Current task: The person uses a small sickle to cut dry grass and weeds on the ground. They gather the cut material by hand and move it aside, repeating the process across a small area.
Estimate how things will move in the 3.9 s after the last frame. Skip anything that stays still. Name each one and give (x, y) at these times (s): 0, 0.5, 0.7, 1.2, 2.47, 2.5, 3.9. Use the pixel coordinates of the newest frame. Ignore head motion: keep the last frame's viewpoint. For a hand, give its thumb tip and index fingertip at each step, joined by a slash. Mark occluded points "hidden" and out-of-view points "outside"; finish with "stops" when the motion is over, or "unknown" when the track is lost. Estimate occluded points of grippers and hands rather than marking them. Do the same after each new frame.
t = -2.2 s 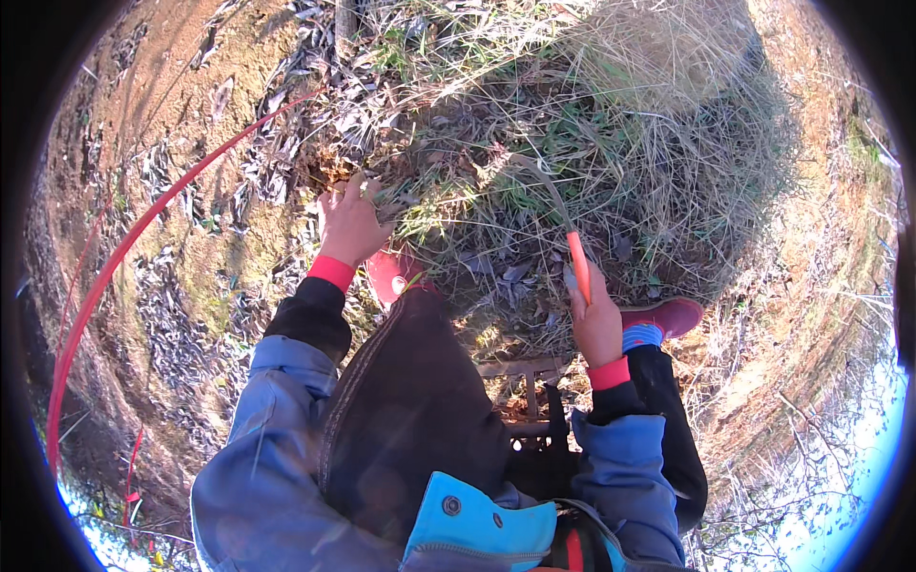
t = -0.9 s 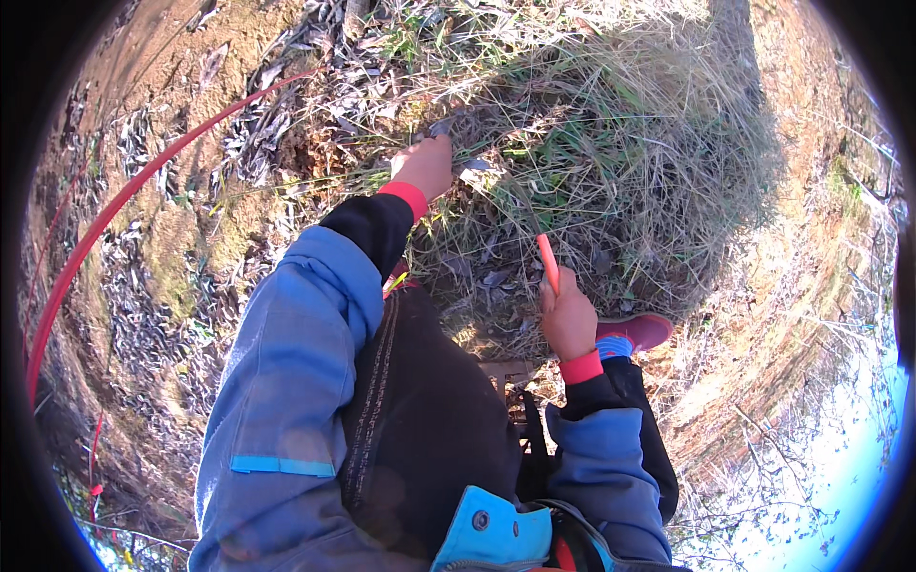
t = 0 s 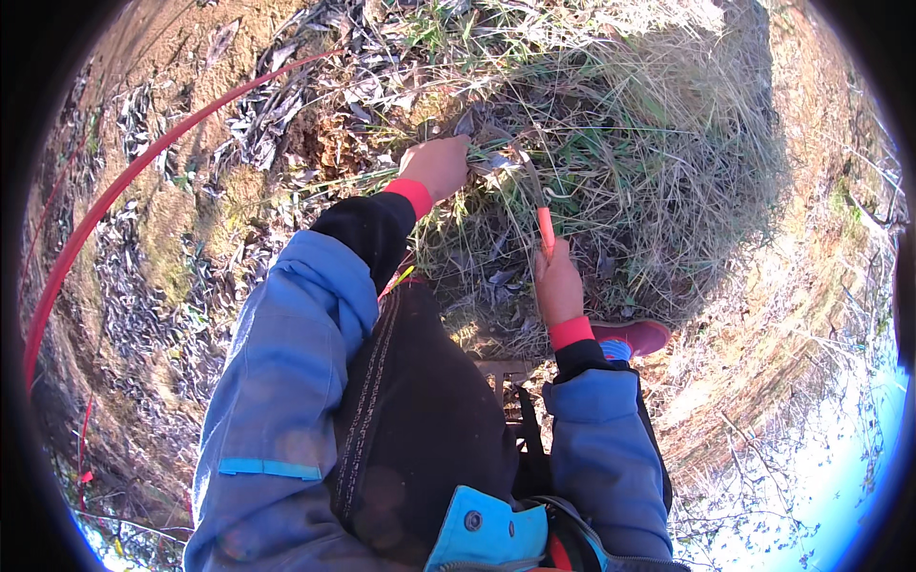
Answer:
sickle with orange handle: (542, 206) (535, 302) (551, 287) (558, 269) (539, 186) (542, 197) (542, 196)
bunch of green grass and weeds: (469, 164) (451, 223) (447, 241) (460, 216) (449, 192) (449, 192) (469, 218)
left hand: (456, 160)/(456, 152) (434, 221)/(438, 209) (433, 239)/(440, 229) (447, 213)/(467, 182) (440, 172)/(439, 165) (439, 172)/(439, 165) (457, 210)/(462, 207)
right hand: (533, 250)/(549, 247) (525, 333)/(535, 323) (538, 330)/(548, 320) (548, 314)/(560, 301) (541, 248)/(556, 241) stops

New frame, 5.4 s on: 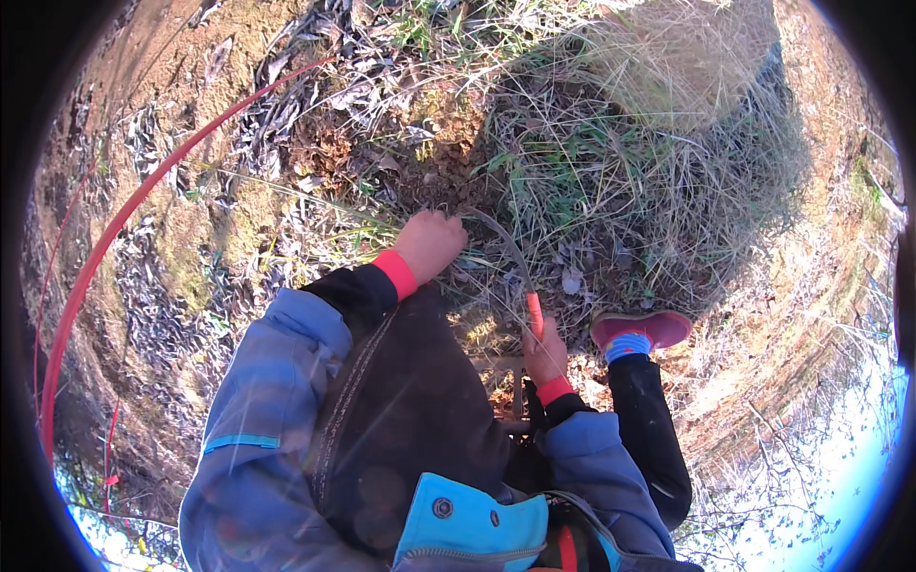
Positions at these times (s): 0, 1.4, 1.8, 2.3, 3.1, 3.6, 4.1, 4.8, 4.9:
sickle with orange handle: (531, 290) (556, 270) (590, 247) (671, 257) (614, 234) (571, 185) (557, 205) (590, 214) (579, 193)
bunch of green grass and weeds: (451, 250) (503, 204) (503, 163) (519, 172) (513, 185) (500, 181) (491, 186) (472, 255) (473, 243)
left hand: (449, 241)/(447, 240) (498, 188)/(525, 168) (510, 154)/(511, 98) (502, 177)/(524, 150) (510, 178)/(515, 174) (476, 186)/(479, 177) (472, 185)/(478, 176) (434, 259)/(439, 253) (434, 245)/(440, 238)
right hand: (523, 324)/(535, 316) (537, 310)/(555, 295) (568, 289)/(582, 286) (623, 293)/(629, 287) (597, 286)/(611, 275) (576, 239)/(587, 221) (548, 250)/(563, 248) (558, 259)/(564, 264) (553, 242)/(559, 249)

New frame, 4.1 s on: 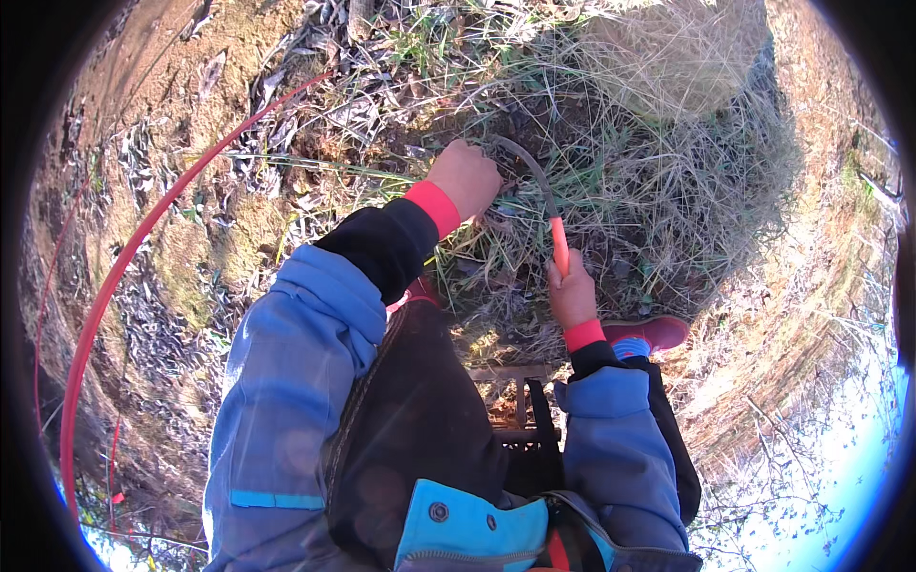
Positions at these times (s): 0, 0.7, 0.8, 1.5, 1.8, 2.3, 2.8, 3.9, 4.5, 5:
sickle with orange handle: (555, 217) (588, 226) (578, 205) (536, 178) (526, 224) (539, 217) (519, 299) (541, 152) (499, 231) (528, 204)
bunch of green grass and weeds: (491, 200) (473, 269) (474, 257) (439, 207) (443, 184) (455, 179) (449, 226) (440, 202) (444, 183) (426, 187)
left hand: (471, 200)/(477, 190) (436, 274)/(440, 268) (436, 261)/(441, 253) (408, 195)/(421, 179) (427, 123)/(457, 105) (442, 128)/(453, 113) (423, 208)/(429, 200) (408, 199)/(409, 195) (429, 146)/(436, 140) (398, 174)/(401, 156)
right hand: (548, 263)/(562, 260) (558, 271)/(564, 275) (553, 255)/(559, 261) (508, 230)/(513, 234) (503, 272)/(514, 274) (516, 265)/(524, 269) (508, 338)/(519, 337) (510, 197)/(512, 200) (494, 281)/(504, 270) (514, 252)/(527, 250)

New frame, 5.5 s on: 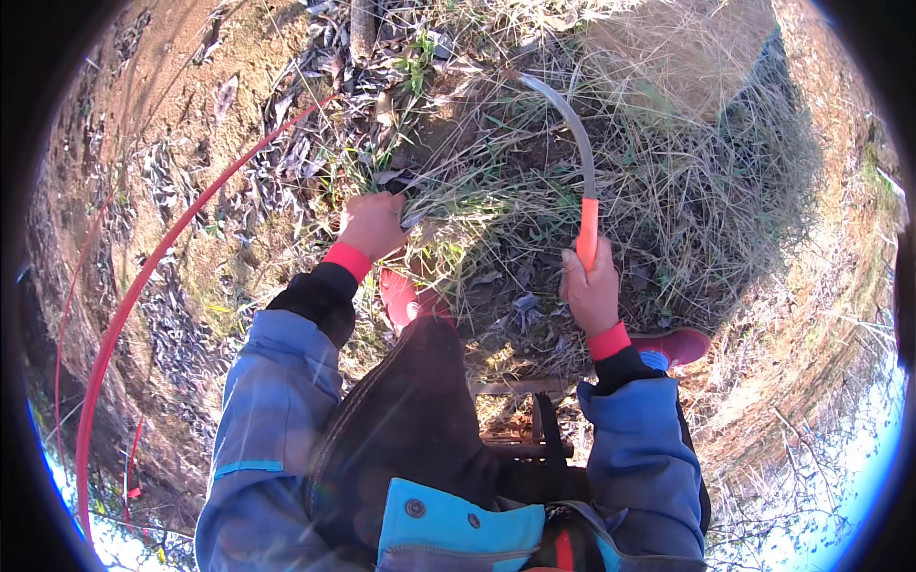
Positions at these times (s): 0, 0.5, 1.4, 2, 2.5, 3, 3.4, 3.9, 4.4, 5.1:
sickle with orange handle: (590, 197) (492, 119) (509, 269) (644, 261) (689, 390) (821, 448) (823, 439) (746, 519) (712, 544) (797, 512)
bunch of green grass and weeds: (432, 222) (424, 172) (426, 228) (429, 224) (322, 58) (857, 154) (850, 427) (804, 432) hidden hidden
small wooden folding stool: (515, 412) (515, 412) (515, 412) (515, 412) (515, 412) (515, 412) (515, 412) (515, 412) (515, 412) (508, 394)
left hand: (409, 227)/(397, 207) (395, 125)/(439, 73) (396, 215)/(404, 202) (385, 225)/(393, 205) (323, 129)/(324, 120) (777, 227)/(798, 183) (779, 422)/(783, 385) (666, 411)/(691, 376) (562, 384)/(575, 351) (496, 449)/(483, 440)
right hand: (566, 253)/(574, 249) (486, 175)/(485, 164) (525, 314)/(535, 288) (647, 305)/(658, 300) (683, 435)/(698, 422) (758, 473)/(779, 455) (746, 480)/(813, 429) (775, 456)/(797, 455) (715, 526)/(712, 522) (764, 521)/(770, 505)

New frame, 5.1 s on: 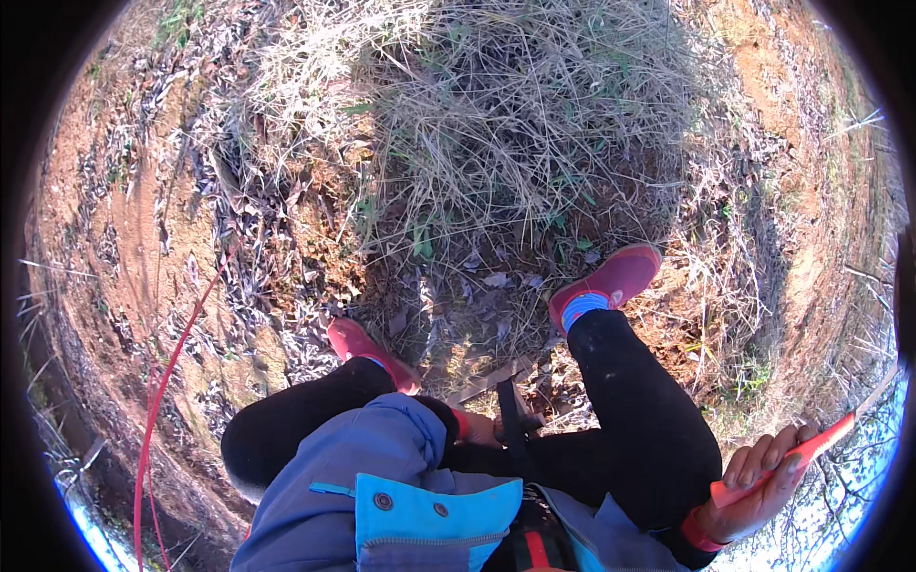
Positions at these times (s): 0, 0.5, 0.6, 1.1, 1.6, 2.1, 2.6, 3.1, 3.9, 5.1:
sickle with orange handle: (852, 418) (829, 217) (805, 177) (761, 122) (742, 48) (783, 64) (762, 86) (733, 137) (681, 269) (681, 215)
small wooden folding stool: (494, 393) (477, 389) (470, 387) (463, 334) (451, 308) (467, 302) (471, 309) (491, 309) hidden hidden
left hand: (499, 448)/(490, 443) (500, 447)/(485, 442) (500, 443)/(484, 436) (494, 396)/(477, 388) (434, 218)/(423, 211) (441, 276)/(436, 264) (449, 294)/(441, 281) (481, 292)/(477, 276) (495, 285)/(489, 272) (643, 186)/(658, 186)
right hand: (797, 452)/(805, 421) (788, 280)/(783, 251) (776, 241)/(769, 224) (753, 198)/(758, 174) (749, 146)/(759, 119) (773, 173)/(783, 144) (753, 200)/(771, 183) (744, 238)/(758, 215) (660, 288)/(657, 293) (654, 226)/(650, 233)

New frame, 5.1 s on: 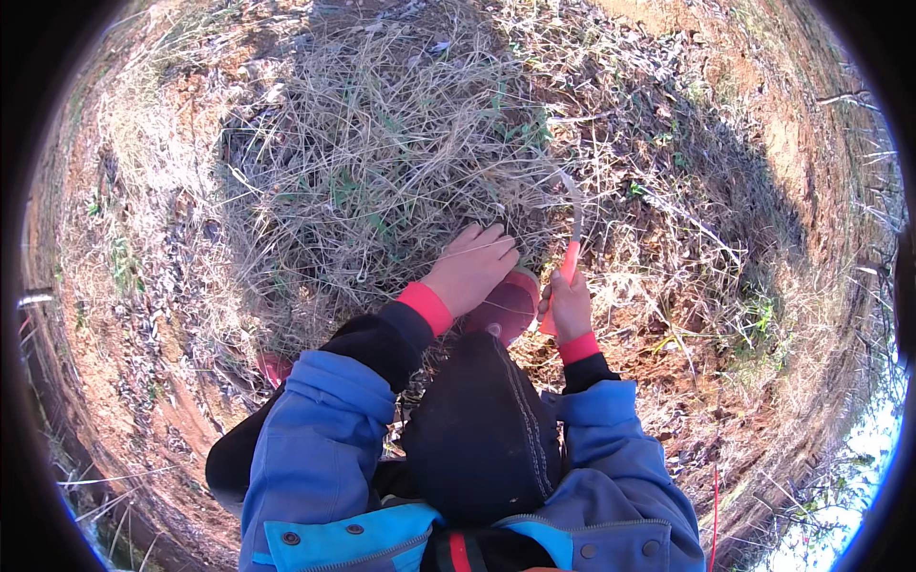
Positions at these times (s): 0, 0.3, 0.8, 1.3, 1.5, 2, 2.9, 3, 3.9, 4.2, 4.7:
sickle with orange handle: (575, 240) (564, 278) (531, 275) (549, 278) (541, 216) (529, 324) (467, 201) (474, 208) (483, 163) (460, 218) (461, 165)
bunch of long dry grass: (408, 157) (422, 137) (410, 138) (392, 123) (387, 122) (348, 123) (342, 113) (339, 113) (328, 161) (336, 129) (323, 144)
left hand: (497, 268)/(516, 254) (478, 201)/(483, 161) (458, 197)/(466, 189) (439, 204)/(435, 184) (439, 194)/(438, 183) (404, 181)/(402, 172) (402, 150)/(420, 121) (398, 154)/(403, 134) (389, 212)/(381, 176) (406, 152)/(428, 121) (391, 185)/(384, 169)
right hand: (550, 271)/(551, 278) (551, 315)/(557, 318) (520, 316)/(531, 311) (537, 318)/(543, 320) (526, 260)/(532, 266) (525, 362)/(532, 358) (464, 247)/(478, 246) (471, 258)/(484, 256) (468, 212)/(479, 206) (468, 267)/(473, 243) (462, 211)/(465, 203)

